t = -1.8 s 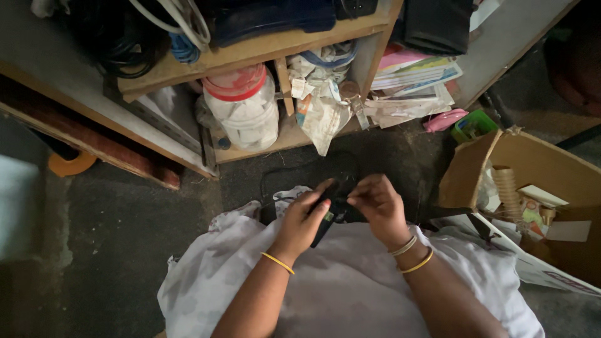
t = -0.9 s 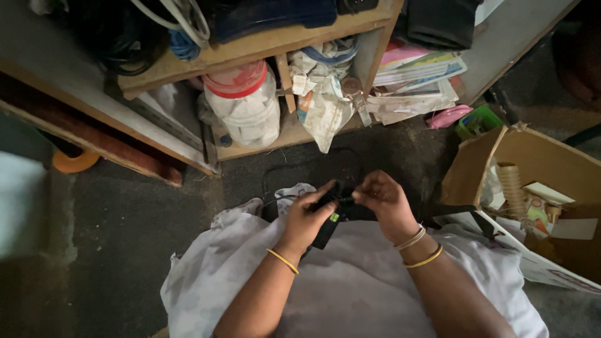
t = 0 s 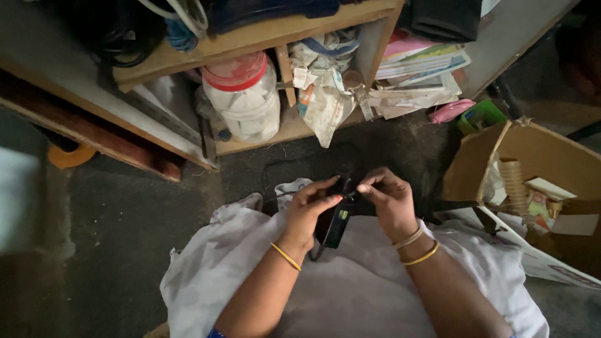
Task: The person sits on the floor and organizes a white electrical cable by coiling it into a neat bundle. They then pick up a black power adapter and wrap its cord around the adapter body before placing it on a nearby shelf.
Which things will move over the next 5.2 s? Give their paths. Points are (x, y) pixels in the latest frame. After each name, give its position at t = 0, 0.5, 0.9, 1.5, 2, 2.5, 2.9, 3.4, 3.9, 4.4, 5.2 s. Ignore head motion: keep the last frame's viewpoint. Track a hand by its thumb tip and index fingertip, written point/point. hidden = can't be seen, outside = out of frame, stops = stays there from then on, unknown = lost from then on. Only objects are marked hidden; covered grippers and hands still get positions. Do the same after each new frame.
black power adapter with cord: (338, 220) (336, 224) (342, 228) (331, 208) (330, 190) (335, 183) (332, 190) (331, 182) (337, 182) (320, 184) (302, 173)
left hand: (336, 200)/(336, 182) (327, 193)/(332, 182) (333, 196)/(334, 190) (318, 182)/(316, 175) (315, 184)/(298, 162) (305, 188)/(301, 168) (313, 194)/(310, 176) (316, 195)/(309, 169) (287, 181)/(295, 177) (273, 169)/(288, 167) (253, 166)/(268, 172)
right hand: (359, 188)/(367, 185) (355, 196)/(357, 192) (361, 200)/(362, 197) (369, 189)/(351, 165) (345, 216)/(344, 191) (394, 207)/(368, 175) (395, 177)/(371, 177) (396, 167)/(378, 169) (397, 165)/(379, 167) (378, 179)/(359, 176) (363, 211)/(343, 214)

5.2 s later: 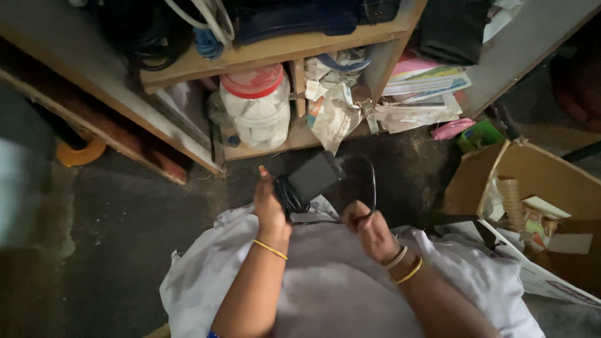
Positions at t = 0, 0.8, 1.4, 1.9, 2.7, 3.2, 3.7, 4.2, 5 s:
black power adapter with cord: (309, 180) (324, 184) (340, 234) (323, 204) (322, 198) (318, 206) (330, 217) (340, 223) (317, 195)
left hand: (262, 172)/(276, 179) (281, 172)/(284, 181) (342, 204)/(320, 207) (286, 173)/(275, 186) (276, 173)/(279, 186) (285, 171)/(289, 176) (315, 179)/(297, 190) (327, 185)/(310, 191) (268, 170)/(266, 183)
right hand: (368, 220)/(347, 222) (349, 225)/(353, 213) (367, 223)/(369, 218) (361, 229)/(359, 212) (362, 237)/(360, 227) (344, 240)/(348, 201) (368, 199)/(379, 205) (365, 198)/(366, 199) (340, 230)/(340, 222)

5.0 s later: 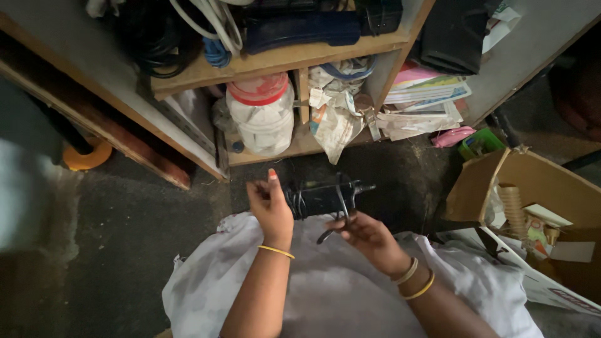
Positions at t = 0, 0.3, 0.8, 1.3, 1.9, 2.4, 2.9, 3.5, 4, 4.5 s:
black power adapter with cord: (320, 200) (305, 192) (316, 213) (309, 209) (313, 209) (333, 221) (311, 190) (296, 187) (332, 233) (328, 204)
left hand: (271, 175)/(270, 188) (261, 178)/(268, 186) (283, 173)/(286, 181) (278, 171)/(284, 178) (280, 173)/(287, 177) (320, 184)/(304, 194) (265, 171)/(264, 179) (261, 169)/(271, 167) (321, 189)/(314, 191) (304, 173)/(288, 179)
right hand: (343, 235)/(343, 227) (328, 253)/(321, 233) (365, 219)/(355, 200) (392, 241)/(391, 238) (365, 219)/(373, 226) (375, 201)/(379, 201) (348, 234)/(345, 235) (351, 227)/(356, 227) (369, 215)/(368, 214) (372, 203)/(370, 198)

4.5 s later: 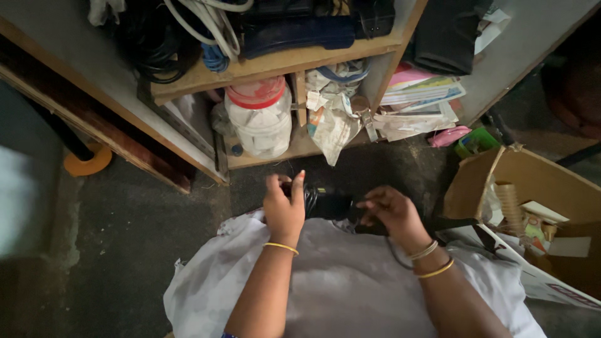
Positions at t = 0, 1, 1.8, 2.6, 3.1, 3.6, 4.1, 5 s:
black power adapter with cord: (327, 205) (254, 173) (316, 222) (331, 210) (304, 189) (282, 178) (324, 236) (334, 215)
left hand: (302, 174)/(287, 181) (219, 180)/(239, 165) (295, 182)/(290, 181) (327, 187)/(307, 184) (265, 171)/(261, 181) (239, 173)/(251, 166) (311, 193)/(302, 194) (318, 187)/(304, 192)
right hand: (370, 203)/(368, 197) (346, 236)/(343, 237) (379, 195)/(372, 202) (365, 205)/(358, 206) (341, 223)/(332, 225) (338, 224)/(337, 218) (354, 222)/(356, 219) (352, 213)/(351, 201)

